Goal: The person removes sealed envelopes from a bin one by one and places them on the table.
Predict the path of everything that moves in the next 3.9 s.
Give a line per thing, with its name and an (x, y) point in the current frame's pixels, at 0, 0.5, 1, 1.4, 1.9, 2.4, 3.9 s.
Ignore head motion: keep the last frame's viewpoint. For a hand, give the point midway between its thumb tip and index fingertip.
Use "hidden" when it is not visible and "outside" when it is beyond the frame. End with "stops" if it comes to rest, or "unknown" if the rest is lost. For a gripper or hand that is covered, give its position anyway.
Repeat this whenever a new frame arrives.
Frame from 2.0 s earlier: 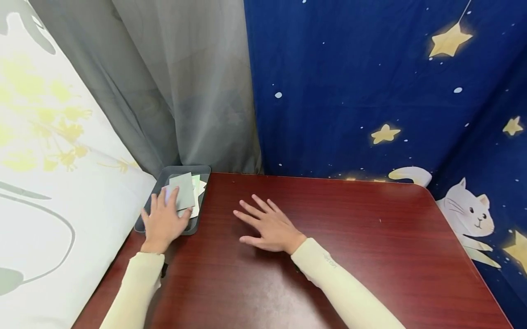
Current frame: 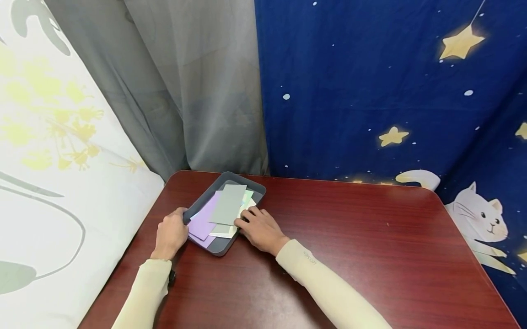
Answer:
dark gray tray: (224, 213) (244, 217) (269, 226) (286, 236) (297, 249) (303, 263) (301, 265)
gray-green envelope: (228, 205) (248, 209) (274, 219) (291, 232) (306, 247) (312, 262) (312, 268)
lavender envelope: (207, 217) (224, 218) (249, 222) (266, 229) (278, 238) (285, 249) (288, 253)
gray-green envelope: (221, 228) (238, 234) (255, 244) (269, 253) (276, 264) (278, 275) (280, 277)
left hand: (179, 217) (198, 215) (223, 214) (241, 217) (255, 220) (264, 227) (250, 232)
right hand: (233, 229) (250, 237) (268, 253) (279, 268) (283, 285) (284, 303) (298, 275)

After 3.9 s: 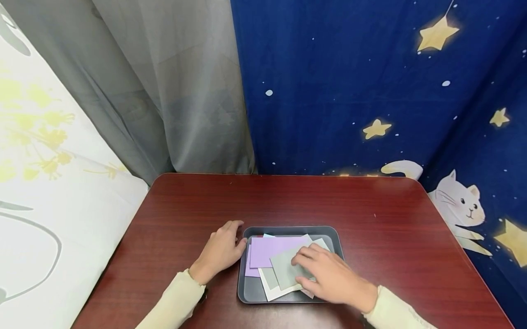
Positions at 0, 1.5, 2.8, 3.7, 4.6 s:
gray-green envelope: (303, 264) (305, 264) (312, 225) (338, 198) (337, 202)
left hand: (239, 232) (241, 244) stops
right hand: (290, 273) (290, 274) (295, 227) (325, 189) (327, 194)

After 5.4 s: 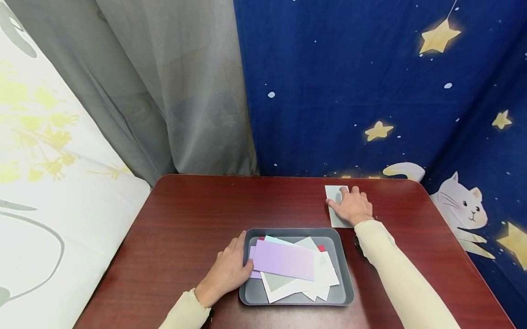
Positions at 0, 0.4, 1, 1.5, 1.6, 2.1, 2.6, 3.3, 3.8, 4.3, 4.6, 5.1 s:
lavender envelope: (284, 260) (284, 260) (284, 260) (284, 259) (284, 259) (283, 258) (286, 257) (298, 240) (321, 219) (343, 203) (355, 199) (372, 201)
right hand: (331, 195) (326, 199) (286, 233) (273, 266) (273, 267) (273, 264) (274, 264) (287, 242) (308, 219) (333, 206) (343, 200) (362, 198)

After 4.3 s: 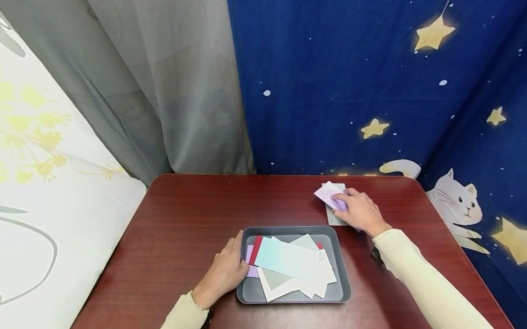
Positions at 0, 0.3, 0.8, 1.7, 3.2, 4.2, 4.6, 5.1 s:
lavender envelope: (341, 202) (353, 197) (370, 199) (371, 204) (375, 199) stops
light blue envelope: (287, 260) (287, 260) (287, 260) (287, 260) (287, 260) (286, 261) (289, 257) (298, 243)
right hand: (330, 205) (341, 198) (359, 196) (360, 201) (280, 246) (277, 268) (279, 264) (288, 252)

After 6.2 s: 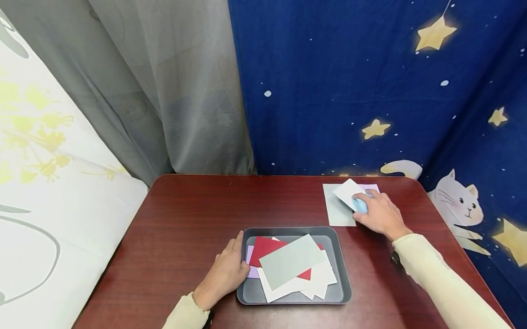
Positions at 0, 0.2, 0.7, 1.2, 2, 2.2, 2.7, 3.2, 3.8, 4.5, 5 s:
light blue envelope: (359, 201) (372, 198) (400, 199) (409, 204) stops
right hand: (351, 206) (362, 203) (391, 201) (401, 205) (389, 205) (378, 206) (338, 217) (303, 243) (286, 271) (283, 271) (287, 266)

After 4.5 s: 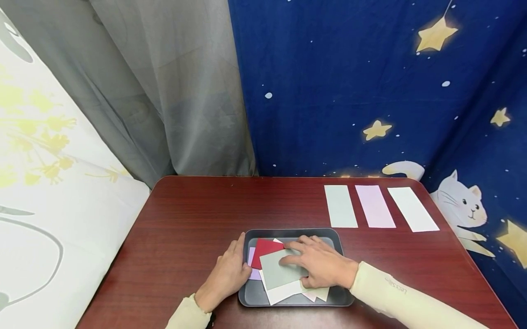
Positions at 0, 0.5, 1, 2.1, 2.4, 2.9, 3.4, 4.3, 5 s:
gray-green envelope: (294, 264) (299, 260) (316, 250) (364, 265) (363, 268) (363, 269) (363, 264) stops
right hand: (285, 272) (288, 267) (306, 256) (350, 258) (348, 260) (348, 258) (341, 246) (284, 258) (278, 266)

